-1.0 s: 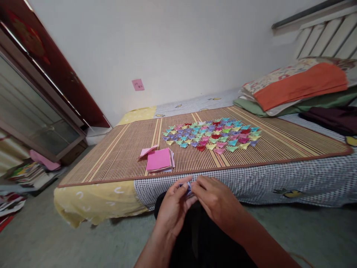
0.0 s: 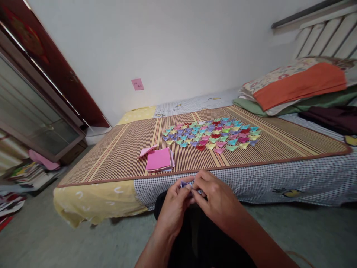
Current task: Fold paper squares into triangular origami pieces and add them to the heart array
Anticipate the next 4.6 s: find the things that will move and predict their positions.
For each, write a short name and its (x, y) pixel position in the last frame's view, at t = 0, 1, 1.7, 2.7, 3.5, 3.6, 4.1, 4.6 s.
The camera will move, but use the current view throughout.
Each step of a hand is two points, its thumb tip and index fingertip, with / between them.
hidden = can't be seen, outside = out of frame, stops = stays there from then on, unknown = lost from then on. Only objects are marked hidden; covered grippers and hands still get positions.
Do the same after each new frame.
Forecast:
blue origami piece: (186, 185) (186, 189) (188, 192) (190, 187) (189, 194) stops
left hand: (195, 184)/(196, 178) (193, 182)/(196, 179) (187, 180)/(187, 180) (186, 184)/(187, 184) (188, 188)/(183, 193) (188, 187)/(183, 193) (189, 188)/(188, 186) (188, 195)/(193, 191)

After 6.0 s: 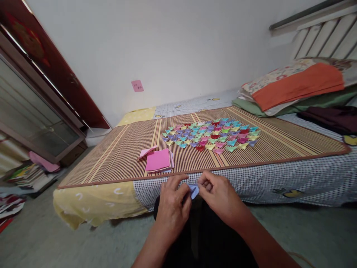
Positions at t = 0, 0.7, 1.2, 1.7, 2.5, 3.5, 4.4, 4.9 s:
blue origami piece: (194, 191) (183, 185) (188, 152) (190, 151) (191, 150) (199, 151) (209, 152) hidden
left hand: (186, 192)/(192, 196) (177, 185)/(182, 188) (185, 151)/(187, 151) unknown
right hand: (200, 185)/(201, 189) (198, 178)/(203, 191) (189, 186)/(191, 190) (187, 186)/(189, 188) (186, 185)/(189, 187) (187, 186)/(188, 188) (188, 187)/(183, 184) (189, 192)/(185, 182)

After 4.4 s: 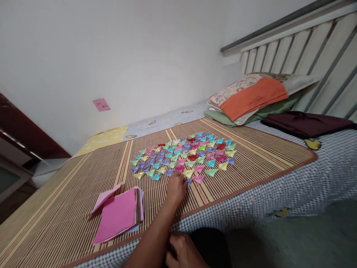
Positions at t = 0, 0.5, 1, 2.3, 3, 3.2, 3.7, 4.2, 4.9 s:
light pink paper square: (104, 199) (104, 199) (104, 199) (104, 199) (108, 196) (103, 186) (153, 165) (150, 176) (142, 175)
left hand: (185, 182)/(186, 184) (200, 181)/(201, 182) (197, 177)/(199, 176) (183, 189)/(186, 189) (98, 206)/(100, 205) (94, 194)/(99, 193) (144, 180)/(150, 173) (135, 173)/(137, 176) (123, 172)/(129, 177)
right hand: (167, 254)/(159, 252) (169, 260)/(164, 240) unknown

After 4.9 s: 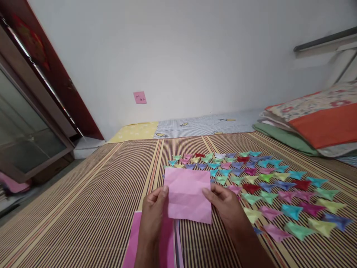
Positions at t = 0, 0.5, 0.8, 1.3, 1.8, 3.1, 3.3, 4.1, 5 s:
light pink paper square: (188, 194) (188, 193) (185, 180) (179, 182) (183, 190) (180, 179) (177, 179) (205, 216) (186, 186)
left hand: (170, 186)/(174, 194) (172, 188)/(170, 197) (169, 186)/(166, 195) (178, 184)/(176, 186) (171, 184)/(172, 194) (184, 187)/(184, 188) (181, 186)/(181, 188) (187, 189)/(195, 202) (189, 189)/(195, 199)
right hand: (204, 187)/(202, 193) (203, 184)/(212, 198) (203, 184)/(208, 196) (195, 186)/(201, 179) (196, 188)/(200, 193) (195, 188)/(197, 188) (198, 189)/(198, 185) (202, 198)/(205, 203) (196, 192)/(197, 201)

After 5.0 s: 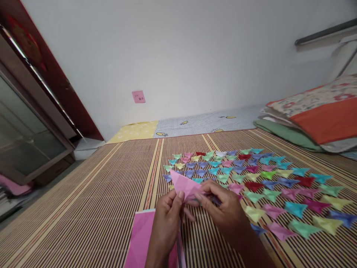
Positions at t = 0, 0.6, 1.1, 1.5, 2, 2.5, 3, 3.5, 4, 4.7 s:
light pink paper square: (186, 187) (188, 187) (183, 186) (195, 209) (200, 209) (195, 199) (190, 206) (190, 201) (196, 195) (194, 198)
left hand: (190, 190)/(196, 200) (190, 192)/(195, 198) (182, 190)/(187, 200) (190, 205)/(198, 215) (193, 206)/(195, 217) (194, 193)/(187, 177) (190, 204)/(193, 189) (189, 198)/(188, 185) (190, 190)/(197, 195) (184, 189)/(186, 208)
right hand: (197, 193)/(198, 202) (201, 189)/(199, 183) (209, 185)/(208, 185) (205, 189)/(198, 194) (201, 203)/(201, 207) (201, 190)/(197, 200) (202, 194)/(192, 195) (199, 186)/(194, 188) (201, 186)/(200, 192) (200, 187)/(201, 195)

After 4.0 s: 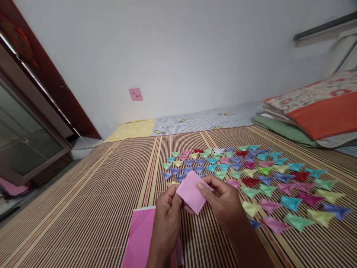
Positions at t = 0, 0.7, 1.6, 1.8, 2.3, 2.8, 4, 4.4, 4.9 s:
light pink paper square: (193, 191) (190, 194) (195, 197) (195, 198) (198, 207) (187, 196) (185, 201) stops
left hand: (187, 187)/(193, 192) (181, 186)/(183, 205) (188, 192)/(189, 194) (185, 192)/(186, 190) (193, 200)/(199, 199) (177, 193)/(182, 187) (189, 194)/(183, 205) (188, 190)/(182, 202) (188, 190)/(179, 199)
right hand: (198, 182)/(197, 188) (197, 184)/(197, 192) (197, 181)/(197, 188) (195, 182)/(195, 189) (194, 184)/(196, 196) (199, 182)/(195, 186) (188, 188)/(191, 200) (189, 189)/(195, 200) (190, 189)/(197, 199)

